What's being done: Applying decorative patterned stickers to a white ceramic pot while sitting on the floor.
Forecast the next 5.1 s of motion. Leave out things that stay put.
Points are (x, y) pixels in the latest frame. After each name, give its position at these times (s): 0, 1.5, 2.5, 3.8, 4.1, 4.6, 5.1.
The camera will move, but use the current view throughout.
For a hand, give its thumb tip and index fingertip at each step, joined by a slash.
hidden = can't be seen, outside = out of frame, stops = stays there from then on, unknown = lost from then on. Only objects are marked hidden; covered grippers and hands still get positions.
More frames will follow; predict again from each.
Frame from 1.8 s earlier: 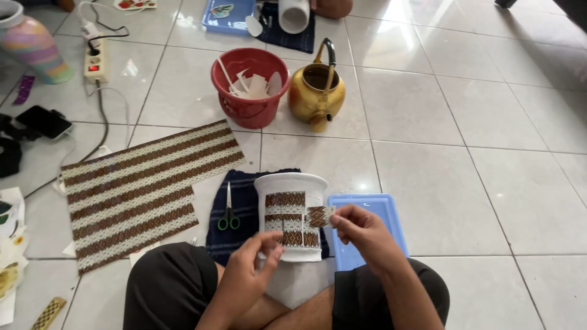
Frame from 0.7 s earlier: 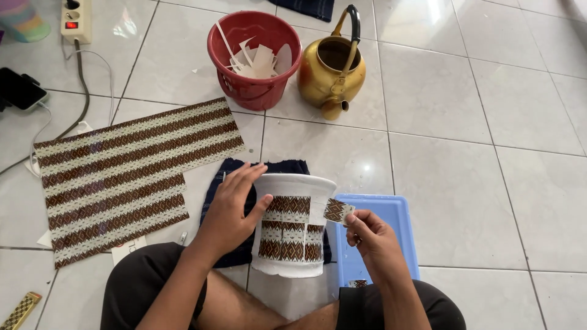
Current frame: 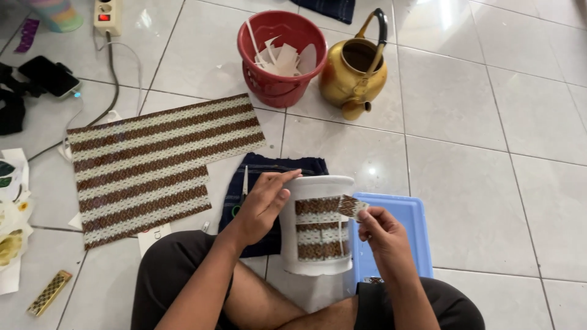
white ceramic pot: (318, 224) (298, 227) (293, 217) stops
small brown patterned sticker: (352, 207) (351, 197) (296, 184) (297, 182) (296, 183) (307, 189) (296, 177)
left hand: (286, 191)/(299, 172) (277, 181)/(267, 198) (277, 162)/(277, 181) (282, 180)/(281, 178) (280, 176)/(280, 178) (276, 164)/(278, 179) (273, 163)/(277, 178)
right hand: (363, 215)/(363, 216) (361, 203)/(364, 205) (304, 185)/(307, 188) (304, 185)/(308, 186) (304, 185)/(308, 186) (319, 182)/(318, 176) (296, 170)/(299, 166)

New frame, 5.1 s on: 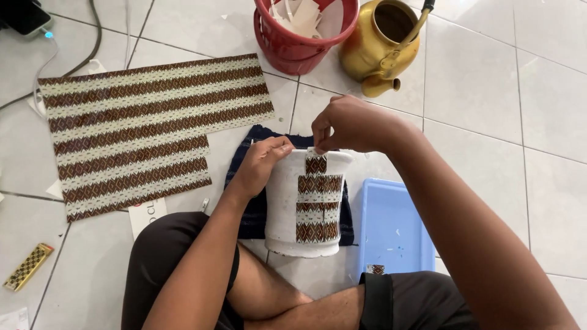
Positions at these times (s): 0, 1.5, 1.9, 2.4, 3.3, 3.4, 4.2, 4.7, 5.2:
white sticker backing paper: hidden (317, 145) (316, 145) (333, 135) (379, 203) (378, 198) (371, 192) (370, 192) (369, 197)
left hand: (292, 144)/(292, 161) (308, 168)/(297, 158) (309, 169)/(297, 158) (304, 160)/(295, 157) (299, 165)/(293, 151) (297, 164)/(293, 151) (296, 168)/(291, 151) (289, 155)/(294, 150) (264, 157)/(266, 149)
right hand: (316, 154)/(319, 150) (318, 143)/(321, 140) (317, 143)/(319, 138) (343, 131)/(347, 125) (394, 203)/(394, 205) (392, 198)/(391, 201) (386, 191)/(386, 195) (387, 191)/(385, 195) (380, 197)/(382, 198)

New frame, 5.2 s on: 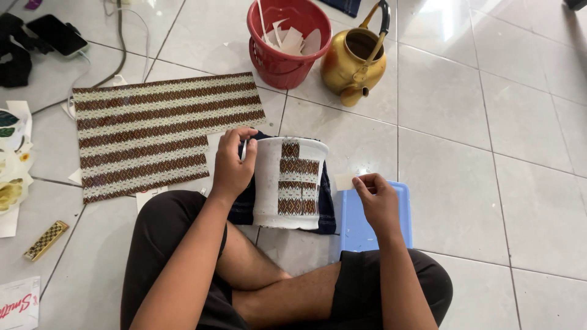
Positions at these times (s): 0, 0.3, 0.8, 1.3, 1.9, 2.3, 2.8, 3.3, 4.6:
white sticker backing paper: (345, 182) (335, 220) (329, 249) (337, 242) (338, 234) (338, 231) (336, 228) (333, 228) (331, 230)
left hand: (253, 140)/(255, 134) (229, 164)/(228, 164) (245, 199)/(246, 197) (247, 174)/(252, 160) (294, 188)/(304, 156) (295, 149)/(302, 139) (293, 152)/(299, 138) (293, 150)/(298, 132) (286, 142)/(294, 134)
right hand: (354, 180)/(357, 183) (344, 213)/(344, 213) (331, 239)/(335, 240) (340, 233)/(346, 235) (347, 223)/(348, 228) (347, 219)/(346, 227) (344, 217)/(346, 224) (342, 218)/(344, 224) (339, 218)/(340, 226)

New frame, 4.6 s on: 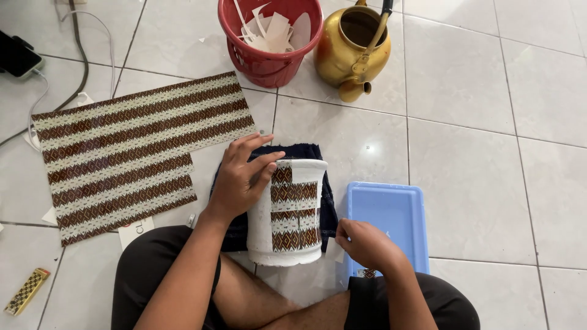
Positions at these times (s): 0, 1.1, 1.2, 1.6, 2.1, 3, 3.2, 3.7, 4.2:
white sticker backing paper: (335, 250) (349, 222) (358, 213) (291, 60) hidden hidden hidden hidden hidden
left hand: (273, 165)/(282, 153) (244, 174)/(240, 142) (208, 180)/(209, 146) (244, 217)/(230, 222) (245, 185)/(246, 164) (261, 212)/(276, 188) (261, 209)/(273, 188) (224, 169)/(220, 140) (224, 159)/(238, 158)
right hand: (343, 237)/(345, 245) (363, 217)/(362, 216) (374, 210)/(371, 210) (312, 64)/(305, 75) (300, 175)/(300, 146) (258, 215)/(284, 179) (267, 208)/(293, 172) (273, 212)/(300, 177) (294, 208)/(309, 172)

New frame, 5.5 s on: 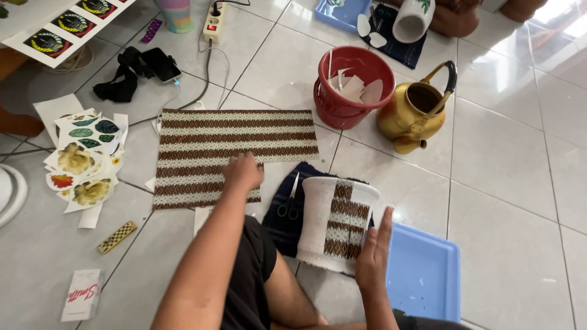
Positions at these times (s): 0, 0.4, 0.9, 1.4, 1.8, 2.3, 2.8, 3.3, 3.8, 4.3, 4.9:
small brown patterned sticker: hidden hidden (398, 313) (398, 313) (401, 315) (442, 252) (410, 192) (389, 192) (372, 201) (362, 199) (360, 199)
left hand: (262, 171)/(249, 158) (235, 162)/(221, 156) (296, 181)/(298, 163) (298, 167)/(301, 163) (300, 168)/(302, 169) (328, 190)/(337, 179) (410, 198)/(404, 165) (374, 169)/(369, 153) (347, 158)/(354, 177) (349, 163)/(357, 178) (354, 168)/(358, 181)
right hand: (373, 229)/(390, 208) (386, 218)/(401, 197) (457, 287)/(451, 276) (426, 317)/(420, 308) (410, 316)/(404, 314) (454, 261)/(448, 254) (416, 202)/(413, 197) (392, 197)/(389, 198) (373, 199)/(374, 205) (364, 199)/(367, 210) (363, 200)/(367, 210)

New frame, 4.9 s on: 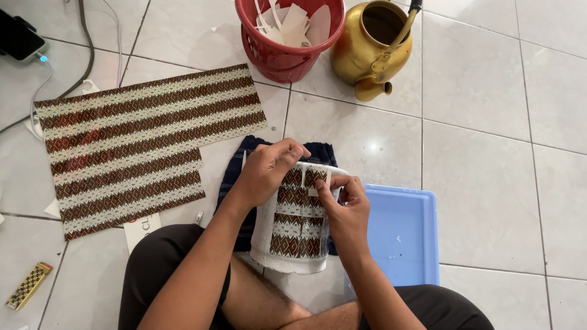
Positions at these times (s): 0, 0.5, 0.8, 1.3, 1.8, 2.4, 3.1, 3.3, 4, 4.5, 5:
small brown patterned sticker: (316, 181) (315, 180) (315, 180) (313, 178) (325, 175) (313, 179) (311, 177) (318, 176) (326, 171) (311, 178) (311, 178)
left hand: (298, 148)/(308, 159) (310, 175)/(309, 157) (309, 176)/(310, 156) (293, 163)/(308, 156) (289, 169)/(301, 153) (294, 177)/(298, 151) (302, 178)/(302, 152) (302, 164)/(301, 132) (320, 174)/(320, 143) (294, 170)/(295, 136) (294, 173)/(298, 144)
right hand: (318, 181)/(326, 191) (317, 181)/(325, 191) (316, 181)/(324, 190) (314, 180)/(321, 189) (328, 177)/(331, 186) (316, 182)/(321, 188) (312, 179)/(317, 187) (319, 181)/(322, 185) (330, 179)/(331, 179) (319, 180)/(322, 182) (314, 178)/(318, 179)

